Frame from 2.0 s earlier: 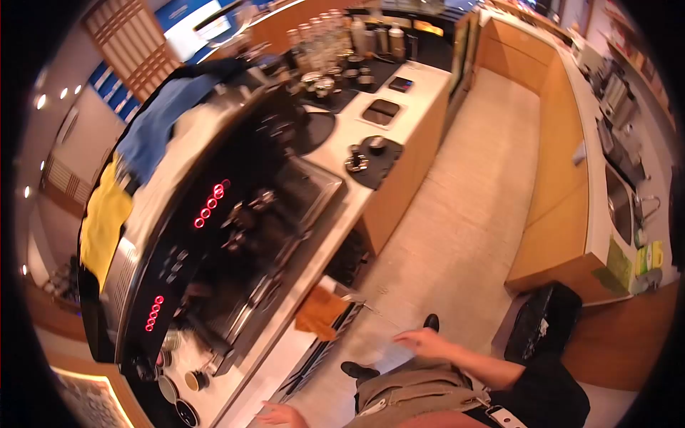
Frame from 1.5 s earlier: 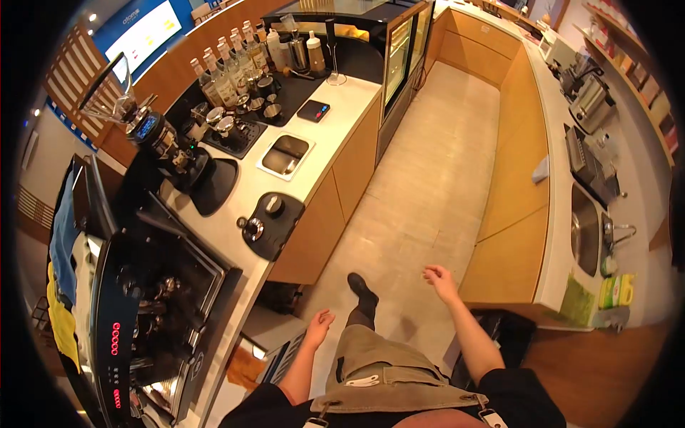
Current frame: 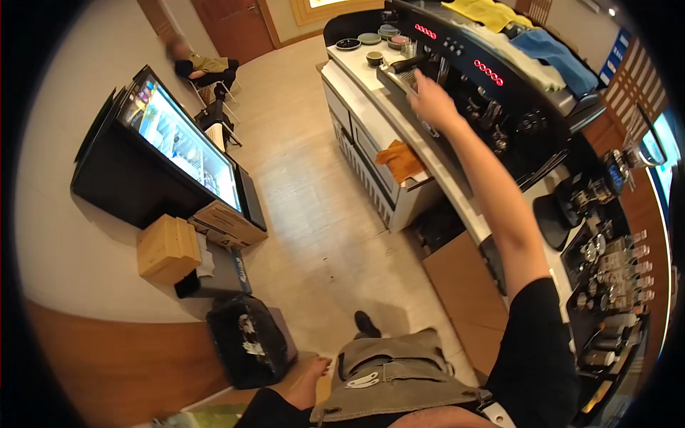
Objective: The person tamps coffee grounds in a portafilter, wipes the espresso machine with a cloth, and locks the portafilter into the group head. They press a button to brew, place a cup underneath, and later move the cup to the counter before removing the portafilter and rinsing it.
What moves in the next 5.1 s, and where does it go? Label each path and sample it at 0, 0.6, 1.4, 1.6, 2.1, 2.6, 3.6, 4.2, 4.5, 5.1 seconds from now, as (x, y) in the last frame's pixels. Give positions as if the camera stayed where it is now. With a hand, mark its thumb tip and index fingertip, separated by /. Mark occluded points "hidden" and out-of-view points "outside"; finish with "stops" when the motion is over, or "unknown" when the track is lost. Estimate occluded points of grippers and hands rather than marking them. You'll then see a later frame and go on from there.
left hand: (330, 358)/(328, 360) (290, 282)/(288, 284) (258, 205)/(257, 210) (255, 187)/(254, 192) (293, 157)/(288, 172) (293, 159)/(296, 171) (269, 135)/(268, 140) (279, 150)/(277, 158) (279, 143)/(277, 149) (280, 129)/(276, 137)
right hand: (410, 95)/(417, 72) (392, 47)/(410, 24) (366, 67)/(370, 65) (318, 98)/(323, 97) (329, 134)/(331, 141) (312, 171)/(317, 183) (375, 60)/(375, 65) (372, 51)/(372, 57) (374, 53)/(373, 58) (377, 55)/(375, 60)

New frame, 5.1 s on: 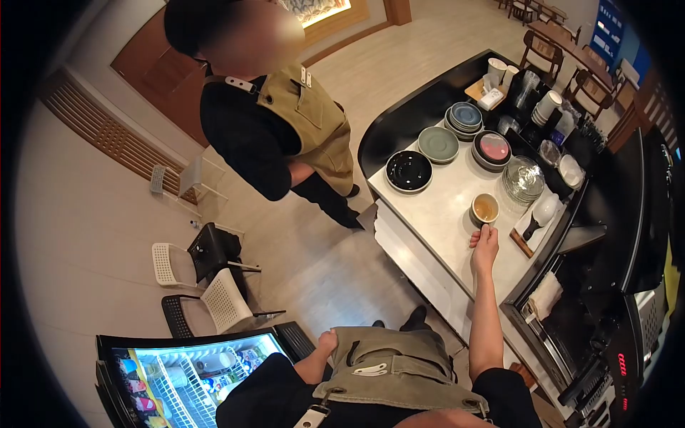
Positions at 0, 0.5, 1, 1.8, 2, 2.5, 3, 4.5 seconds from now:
left hand: (335, 329)/(331, 334) (330, 316)/(330, 317) (323, 318)/(321, 318) (372, 373)/(366, 373) (374, 383)/(369, 380) (376, 392)/(373, 388) (378, 383)/(370, 371) (399, 385)/(398, 380)
right hand: (486, 224)/(480, 230) (470, 282)/(479, 271) (413, 396)/(410, 400) (439, 417)/(439, 413) (451, 426)/(450, 423) (450, 402)/(450, 399) (447, 410)/(446, 408) (582, 386)/(578, 382)

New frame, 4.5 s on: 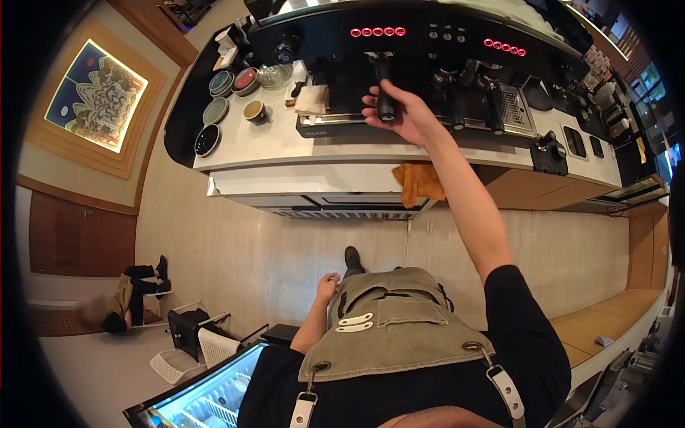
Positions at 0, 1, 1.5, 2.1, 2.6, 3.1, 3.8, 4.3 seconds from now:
black-handled steel portafilter: (384, 86) (409, 124) (410, 124) (413, 125) (413, 122) (412, 120) (426, 126) (431, 116)
left hand: (339, 276)/(338, 275) (293, 250)/(295, 249) (316, 242)/(318, 242) (322, 236)/(323, 235) (320, 235)/(321, 235) (319, 235)/(321, 235) (319, 231)/(320, 233) (318, 268)/(319, 272)
right hand: (384, 87)/(379, 91) (367, 141)/(377, 140) (379, 142)/(392, 141) (393, 141)/(401, 139) (394, 134)/(398, 133) (390, 130)/(393, 129) stops

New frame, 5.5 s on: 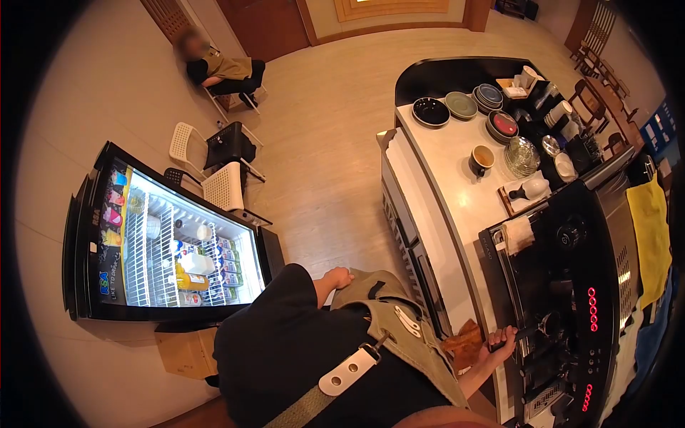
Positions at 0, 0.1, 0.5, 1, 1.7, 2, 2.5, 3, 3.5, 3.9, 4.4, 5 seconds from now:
black-handled steel portafilter: (529, 333) (529, 332) (528, 332) (525, 331) (533, 325) (530, 326) (535, 328) (535, 322) (535, 320) stops
left hand: (353, 278)/(346, 277) (353, 280)/(344, 278) (354, 281)/(345, 276) (355, 274)/(345, 276) (375, 267)/(374, 266) (378, 265)/(377, 265) (376, 266)/(375, 266) (376, 266)/(376, 266) (370, 261)/(371, 261) (361, 257)/(362, 256) (366, 257)/(367, 257) (370, 258)/(372, 258)
right hand: (512, 328)/(513, 331) (512, 328)/(513, 331) (512, 328)/(513, 331) (511, 326)/(513, 327) (505, 323)/(508, 331) (499, 327)/(504, 334) (506, 332)/(510, 335) (508, 320)/(509, 326) (509, 315)/(510, 322) (509, 312)/(510, 319) stops

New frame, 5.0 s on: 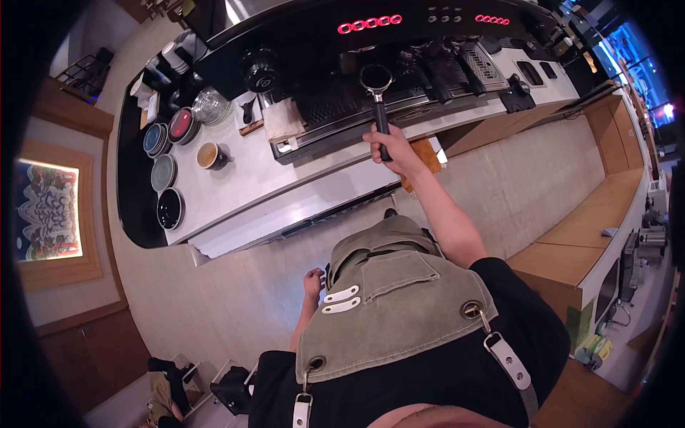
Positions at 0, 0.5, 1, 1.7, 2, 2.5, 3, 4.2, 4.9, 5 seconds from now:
black-handled steel portafilter: (379, 102) (380, 102) (381, 101) (396, 93) (395, 97) (400, 105) (387, 106) stops
left hand: (320, 271)/(320, 269) (320, 264)/(321, 264) (322, 266)/(323, 264) (364, 257)/(363, 256) (369, 227)/(368, 223) (476, 202)/(467, 182) (395, 315)/(399, 318) (372, 307)/(374, 306) (373, 312)/(375, 311) (373, 312)/(375, 312)
right hand: (367, 136)/(377, 135) (368, 136)/(379, 136) (370, 134)/(380, 134) (395, 128)/(402, 125) (394, 128)/(399, 125) (391, 127)/(396, 125) (381, 128)/(386, 127) stops

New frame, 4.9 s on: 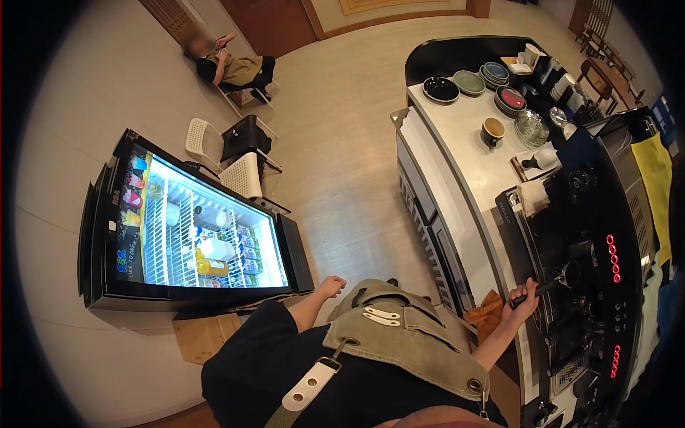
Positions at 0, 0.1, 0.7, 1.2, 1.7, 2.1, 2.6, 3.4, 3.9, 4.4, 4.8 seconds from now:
black-handled steel portafilter: (547, 286) (547, 284) (548, 291) (548, 286) (551, 275) (547, 325) outside outside outside outside outside
left hand: (346, 282)/(345, 284) (345, 282)/(345, 284) (344, 281)/(344, 284) (348, 276)/(348, 277) (343, 280)/(342, 281) (352, 267)/(350, 266) (420, 299)/(422, 296) (427, 362)/(423, 355) (422, 363)/(417, 357) (430, 366)/(426, 361) (432, 363)/(428, 358)
right hand: (533, 280)/(533, 284) (534, 279)/(533, 284) (538, 284)/(536, 287) (534, 279)/(533, 284) (526, 273)/(529, 279) (512, 332)/(513, 337) outside outside outside outside outside

